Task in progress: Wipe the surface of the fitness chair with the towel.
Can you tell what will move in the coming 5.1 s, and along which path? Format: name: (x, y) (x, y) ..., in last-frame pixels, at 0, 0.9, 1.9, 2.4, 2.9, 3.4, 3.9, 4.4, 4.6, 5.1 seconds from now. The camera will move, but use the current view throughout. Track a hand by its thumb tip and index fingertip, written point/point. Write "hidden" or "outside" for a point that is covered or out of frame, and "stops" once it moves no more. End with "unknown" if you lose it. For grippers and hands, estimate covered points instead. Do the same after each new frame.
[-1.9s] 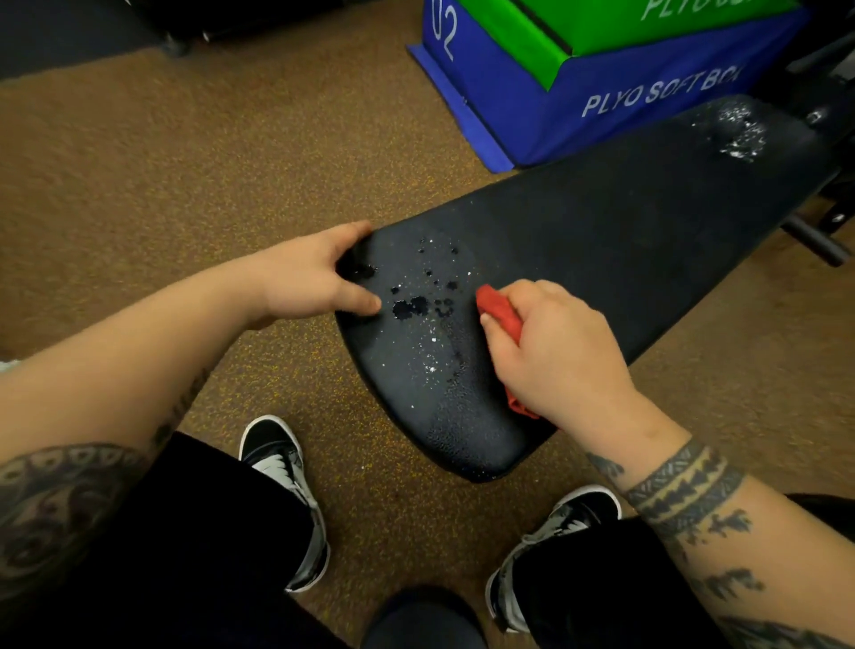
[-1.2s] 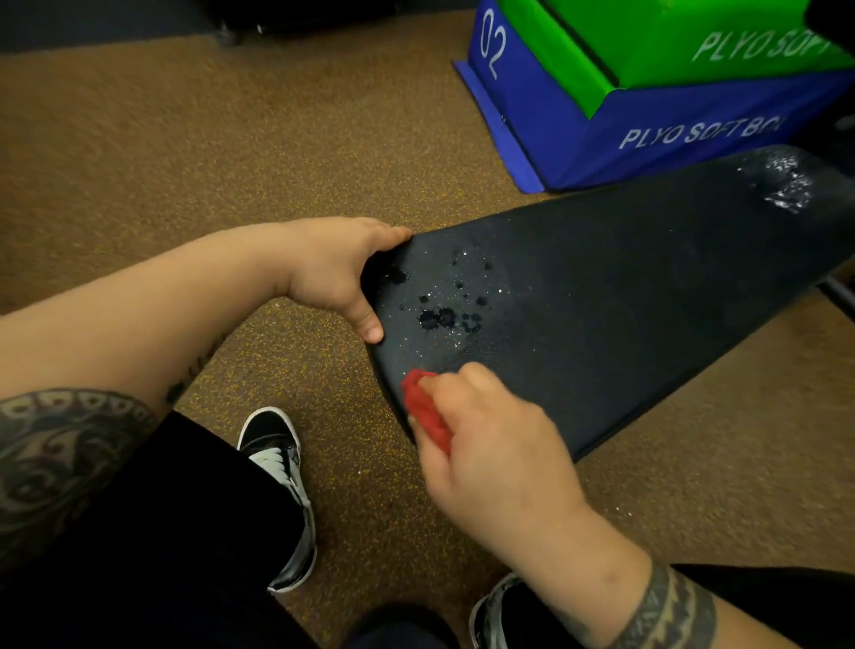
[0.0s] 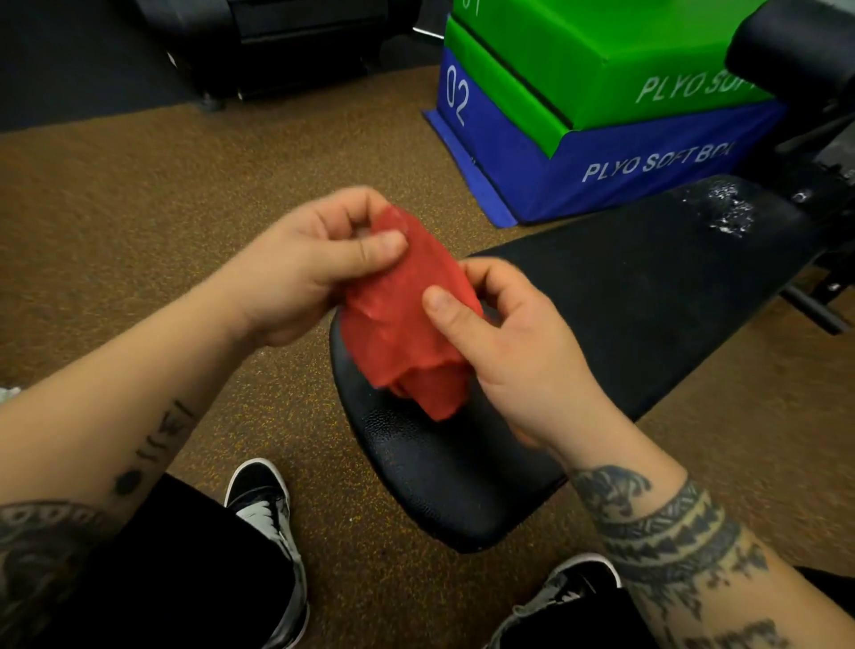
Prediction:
red towel: (405, 318) (430, 212) (494, 296) (467, 317) (480, 337) (475, 335) (478, 278) (447, 260) (485, 257) (457, 272)
left hand: (411, 251)/(400, 235) (408, 182)/(416, 129) (362, 293)/(358, 314) (360, 295)/(362, 307) (359, 296)/(361, 302) (359, 296)/(362, 307) (359, 294)/(363, 309) (359, 295)/(362, 309) (361, 296)/(355, 317) (363, 293)/(384, 287)
right hand: (426, 292)/(432, 284) (422, 174)/(471, 177) (482, 296)/(501, 285) (469, 281)/(472, 255) (467, 342)/(468, 315) (464, 329)/(456, 316) (468, 264)/(459, 262) (444, 252)/(430, 248) (492, 261)/(473, 247) (470, 289)/(443, 255)

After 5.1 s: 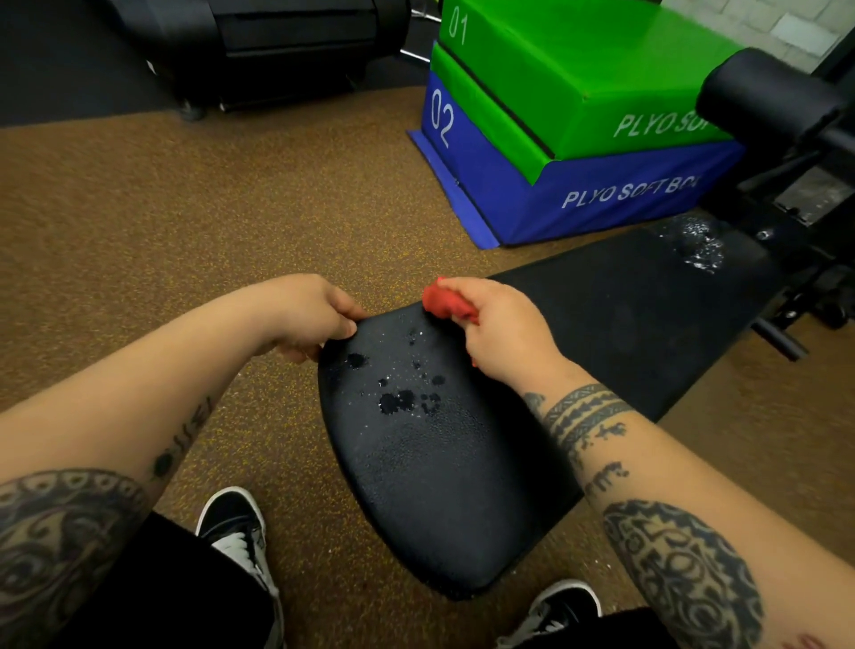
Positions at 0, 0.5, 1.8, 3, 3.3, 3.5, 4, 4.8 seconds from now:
red towel: (449, 305) (459, 333) (406, 381) (385, 351) (338, 243) (333, 229) (326, 230) (472, 206)
left hand: (353, 325)/(375, 318) (355, 323)/(373, 316) (338, 329)/(366, 321) (396, 296)/(409, 289) (305, 227)/(324, 180) (307, 183)/(314, 185) (325, 161)/(341, 149) (437, 176)/(465, 173)
right hand: (461, 323)/(435, 287) (473, 349)/(447, 314) (408, 390)/(410, 364) (427, 271)/(395, 299) (371, 190)/(368, 207) (376, 156)/(367, 185) (326, 205)/(342, 179) (450, 216)/(489, 162)

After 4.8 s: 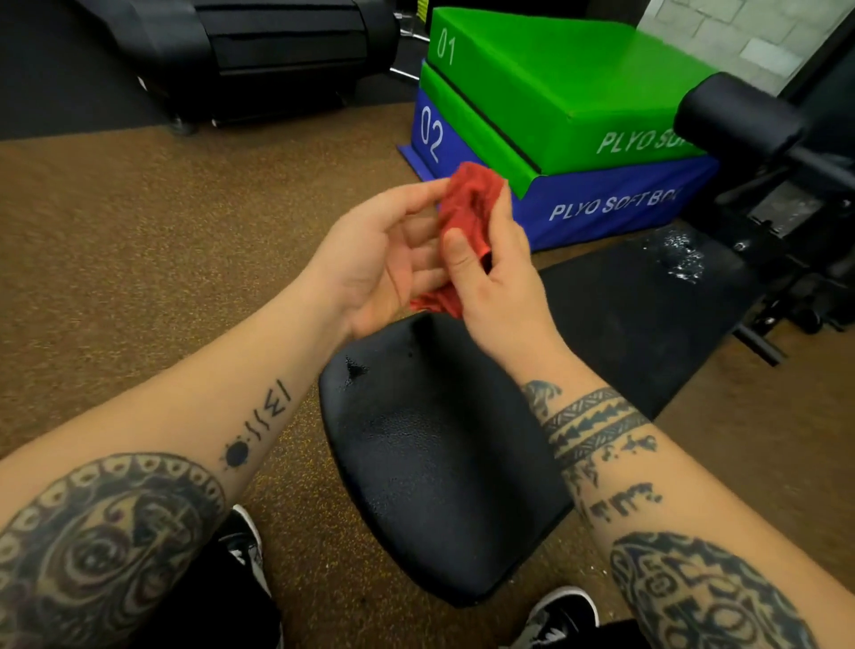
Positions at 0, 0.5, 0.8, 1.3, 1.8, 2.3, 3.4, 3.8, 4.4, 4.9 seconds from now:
red towel: (468, 225) (538, 385) (469, 353) (432, 332) (395, 322) (356, 327) (516, 310) (589, 319) (671, 373) (701, 385)
left hand: (434, 198)/(460, 194) (351, 329)/(345, 331) (359, 318)/(352, 346) (349, 306)/(348, 346) (338, 280)/(345, 346) (328, 258)/(351, 329) (449, 308)/(453, 302) (509, 299)/(512, 285) (560, 312)/(566, 295) (608, 332)/(610, 324)
right hand: (447, 234)/(482, 183) (537, 340)/(555, 350) (460, 347)/(471, 362) (423, 342)/(431, 340) (381, 330)/(394, 335) (356, 333)/(360, 329) (506, 288)/(510, 280) (575, 285)/(570, 271) (655, 353)/(641, 341) (685, 354)/(670, 345)

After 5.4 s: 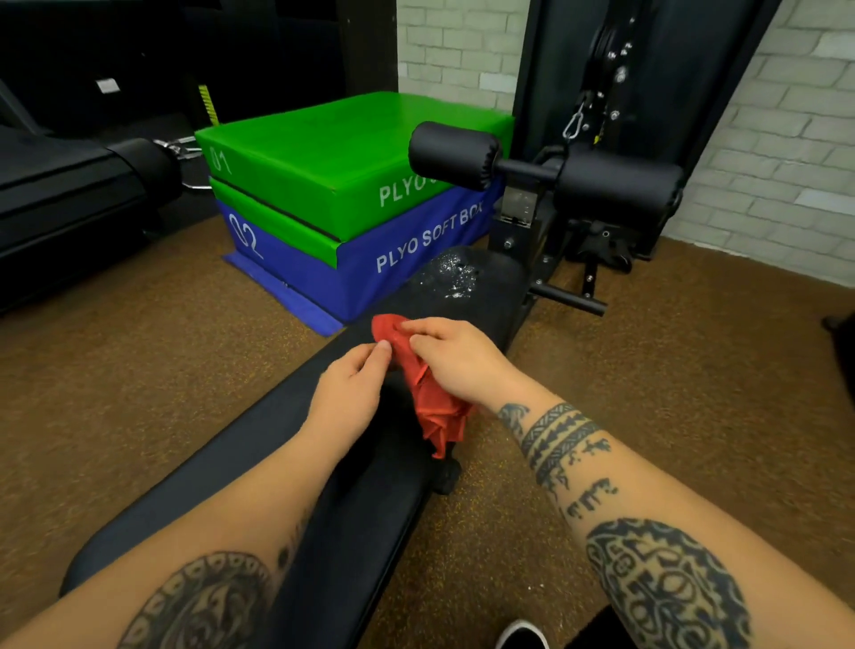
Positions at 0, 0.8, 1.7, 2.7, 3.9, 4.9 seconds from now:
red towel: (425, 385) (499, 312) (489, 288) (512, 285) (477, 268) (400, 302)
left hand: (387, 342)/(401, 353) (418, 275)/(424, 284) (423, 294)/(420, 290) (423, 296)/(419, 291) (408, 262)/(415, 262) (451, 294)/(450, 287)
right hand: (412, 338)/(399, 329) (482, 270)/(482, 262) (477, 282)/(478, 274) (503, 268)/(507, 265) (467, 218)/(458, 225) (500, 272)/(500, 263)

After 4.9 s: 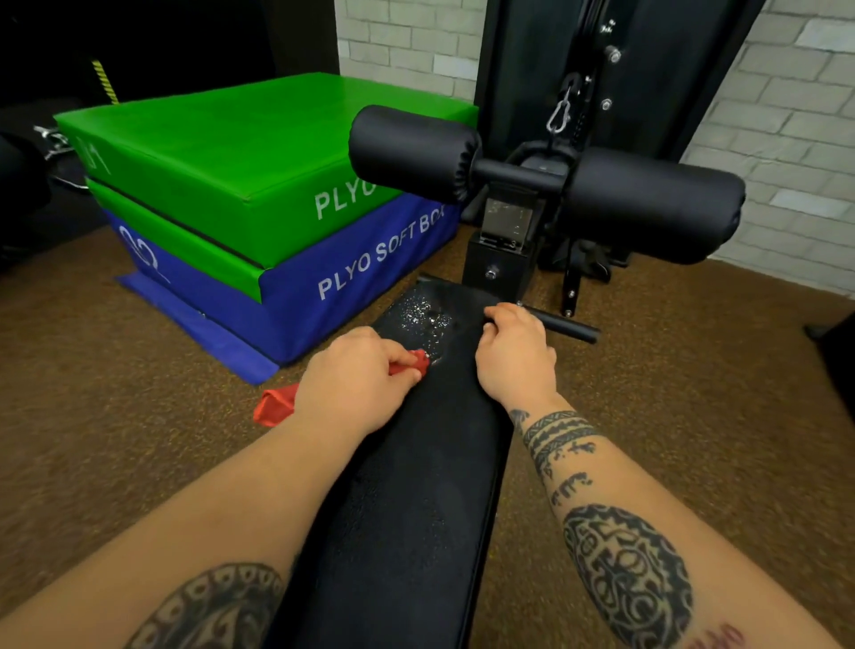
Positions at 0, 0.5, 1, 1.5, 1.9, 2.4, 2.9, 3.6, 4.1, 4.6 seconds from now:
red towel: (341, 385) (362, 370) (321, 316) (336, 304) (352, 323) (377, 301) (404, 286) (413, 279) (307, 341) (473, 303)
left hand: (422, 368)/(418, 354) (430, 369)/(431, 355) (335, 307)/(333, 308) (347, 297)/(346, 300) (350, 311)/(350, 319) (376, 288)/(368, 293) (407, 281)/(402, 290) (416, 272)/(417, 270) (319, 276)/(323, 289) (464, 235)/(477, 231)
right hand: (490, 323)/(487, 307) (490, 323)/(486, 307) (489, 322)/(486, 308) (490, 322)/(486, 308) (490, 322)/(486, 308) (490, 322)/(486, 307) (490, 321)/(484, 306) (490, 323)/(484, 307) (490, 320)/(486, 305) (461, 238)/(457, 203)

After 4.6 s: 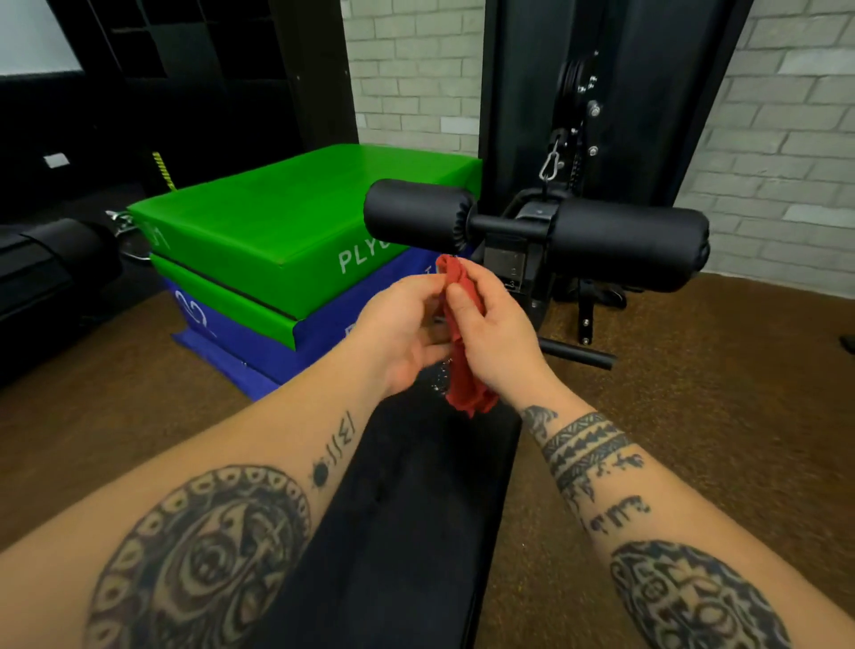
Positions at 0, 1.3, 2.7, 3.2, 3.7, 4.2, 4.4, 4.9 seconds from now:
red towel: (464, 341) (493, 357) (493, 367) (524, 377) (491, 341) (511, 334) (457, 366) (423, 381)
left hand: (451, 287)/(462, 283) (375, 387)/(375, 362) (371, 390)/(375, 365) stops
right hand: (449, 290)/(445, 262) (496, 362)/(489, 356) (457, 357)/(461, 350) (451, 355)/(455, 345) (494, 344)/(495, 337) (508, 329)/(511, 328) (451, 348)/(435, 341) (400, 403)/(399, 379)

